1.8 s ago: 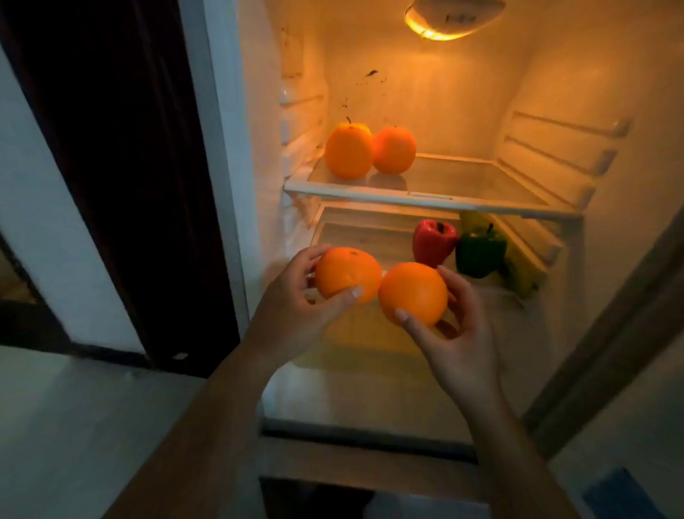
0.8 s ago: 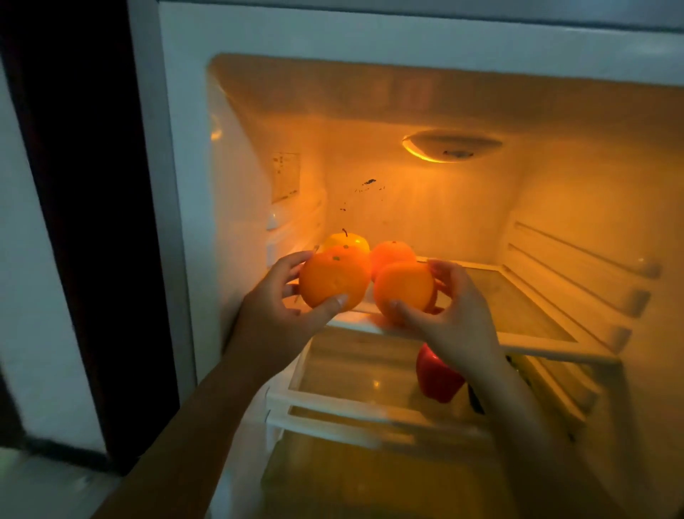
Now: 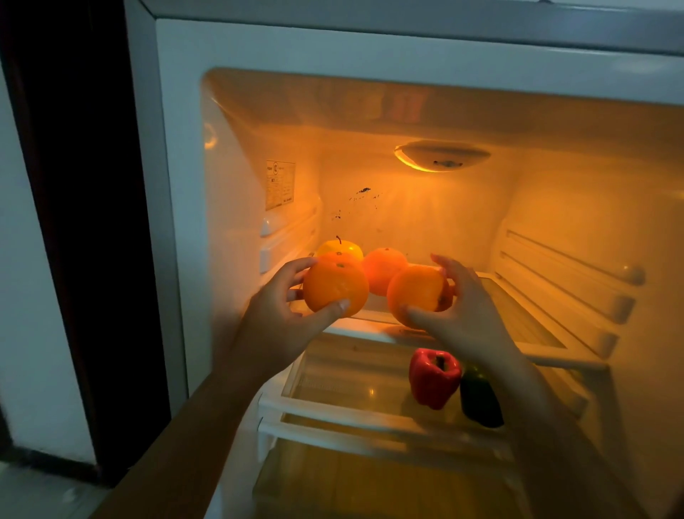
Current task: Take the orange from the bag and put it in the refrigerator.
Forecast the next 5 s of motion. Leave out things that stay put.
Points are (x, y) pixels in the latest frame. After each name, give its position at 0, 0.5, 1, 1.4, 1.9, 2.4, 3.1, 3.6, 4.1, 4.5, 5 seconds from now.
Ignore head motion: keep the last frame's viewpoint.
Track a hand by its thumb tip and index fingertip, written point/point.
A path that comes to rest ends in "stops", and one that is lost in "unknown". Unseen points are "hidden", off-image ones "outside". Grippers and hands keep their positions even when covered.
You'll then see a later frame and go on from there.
small flattish orange: (336, 287) (327, 281) (375, 261) (436, 253) (441, 285) stops
large round orange: (417, 295) (387, 293) (388, 295) (388, 295) (388, 295) (388, 295) (387, 287) stops
left hand: (346, 305)/(321, 254) (338, 298)/(313, 251) (378, 273)/(358, 223) (368, 235)/(363, 209) (348, 264)/(330, 243) (346, 265)/(329, 242) (343, 271)/(325, 242) (347, 271)/(325, 241) (348, 269)/(323, 239) (349, 298)/(328, 255) (290, 501)/(283, 440)
right hand: (395, 309)/(431, 248) (369, 308)/(412, 247) (397, 283)/(411, 230) (434, 264)/(454, 231) (432, 295)/(457, 264) (427, 301)/(451, 266) (377, 305)/(402, 257) (376, 301)/(401, 256) (379, 301)/(407, 251) (389, 305)/(409, 266) outside/(370, 466)

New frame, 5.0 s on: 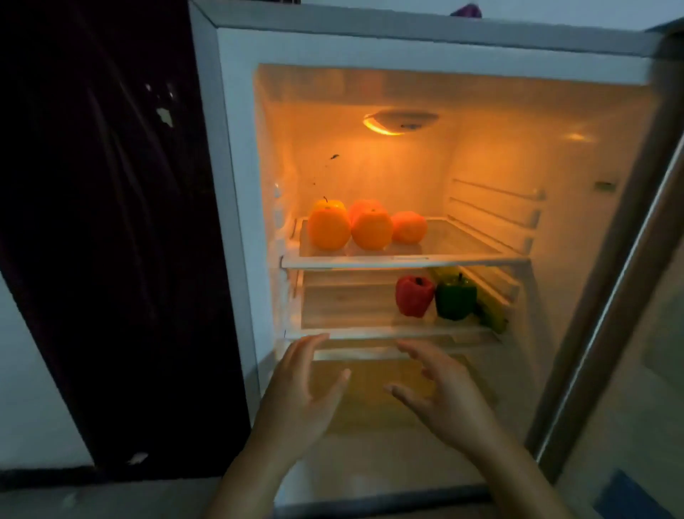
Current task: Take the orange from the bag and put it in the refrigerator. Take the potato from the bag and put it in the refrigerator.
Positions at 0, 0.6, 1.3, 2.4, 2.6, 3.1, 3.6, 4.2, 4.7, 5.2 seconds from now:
left hand: (349, 364)/(335, 330) outside unknown
right hand: (385, 389)/(392, 340) outside unknown

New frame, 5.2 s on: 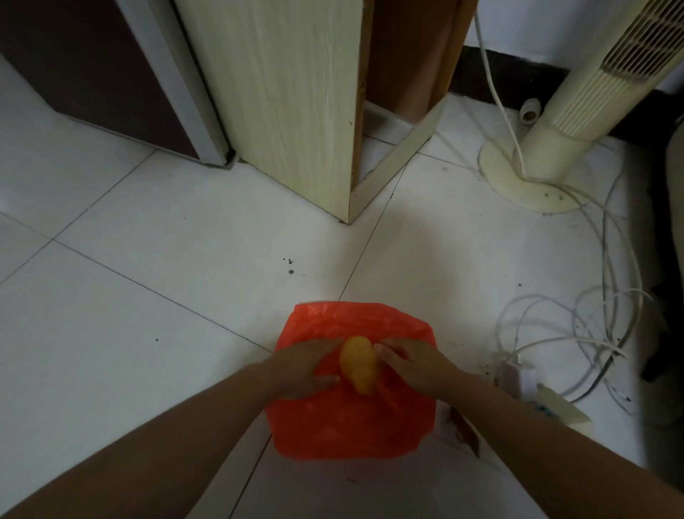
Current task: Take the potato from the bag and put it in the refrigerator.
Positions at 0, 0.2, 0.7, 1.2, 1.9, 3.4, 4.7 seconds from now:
red plastic bag: (353, 391) (351, 393) (355, 391) (351, 394) (329, 375) (329, 375) hidden
left hand: (341, 375)/(348, 329) (333, 366)/(340, 325) (310, 400)/(316, 347) (303, 409)/(308, 352) unknown
right hand: (374, 346)/(374, 353) (362, 357)/(357, 321) (367, 391)/(353, 334) (341, 394)/(351, 340) unknown

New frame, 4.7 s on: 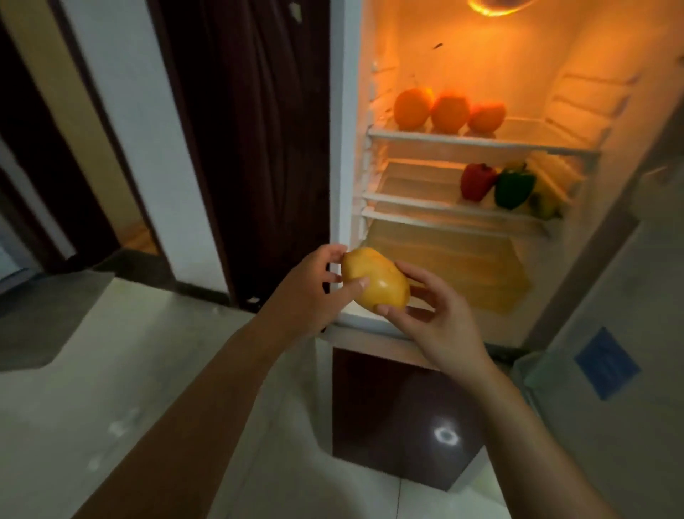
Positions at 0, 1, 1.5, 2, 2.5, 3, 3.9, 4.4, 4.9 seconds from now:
yellow potato: (375, 280) (513, 115) (478, 172) (442, 188) (443, 188) (440, 184) (441, 186) (446, 190) (447, 185)
left hand: (367, 277)/(352, 239) (450, 101)/(452, 78) (454, 117)/(457, 99) (450, 123)/(457, 100) (452, 124)/(458, 100) (448, 122)/(457, 98) (452, 193)/(448, 163) (452, 200)/(454, 170) (453, 194)/(453, 163)
right hand: (379, 311)/(394, 261) (507, 123)/(533, 99) (474, 180)/(493, 157) (436, 198)/(452, 173) (442, 203)/(452, 176) (445, 196)/(455, 174) (470, 196)/(477, 167) (497, 194)/(524, 166) (495, 192)/(524, 165)

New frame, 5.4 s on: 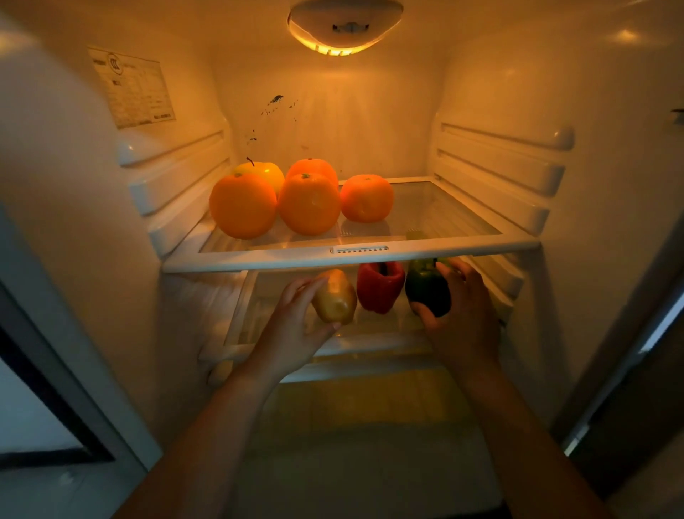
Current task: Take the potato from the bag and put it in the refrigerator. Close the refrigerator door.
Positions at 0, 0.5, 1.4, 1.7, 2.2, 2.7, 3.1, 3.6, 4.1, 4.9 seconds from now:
left hand: (339, 325)/(327, 276) (329, 349)/(320, 300) outside unknown
right hand: (415, 303)/(440, 262) (413, 325)/(438, 283) outside unknown

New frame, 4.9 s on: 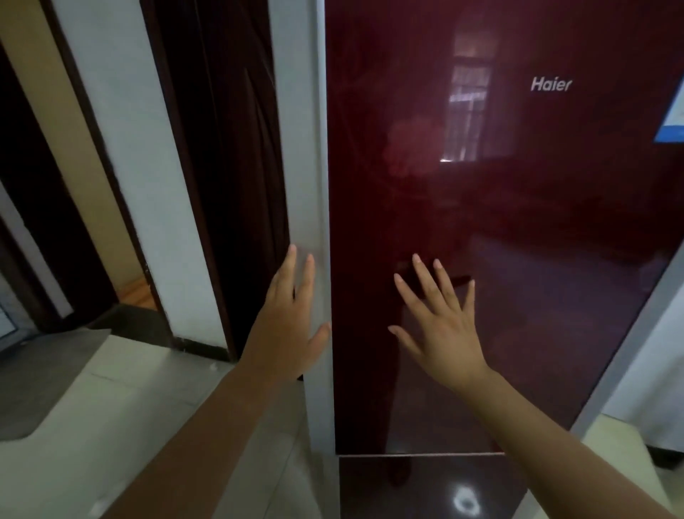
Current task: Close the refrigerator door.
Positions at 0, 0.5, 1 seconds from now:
dark red refrigerator door: (486, 219) (475, 200) (471, 203)
left hand: (332, 320)/(312, 252) (363, 279)/(359, 226) (368, 277)/(358, 226)
right hand: (394, 327)/(400, 275) (410, 287)/(417, 243) (408, 289)/(414, 242)

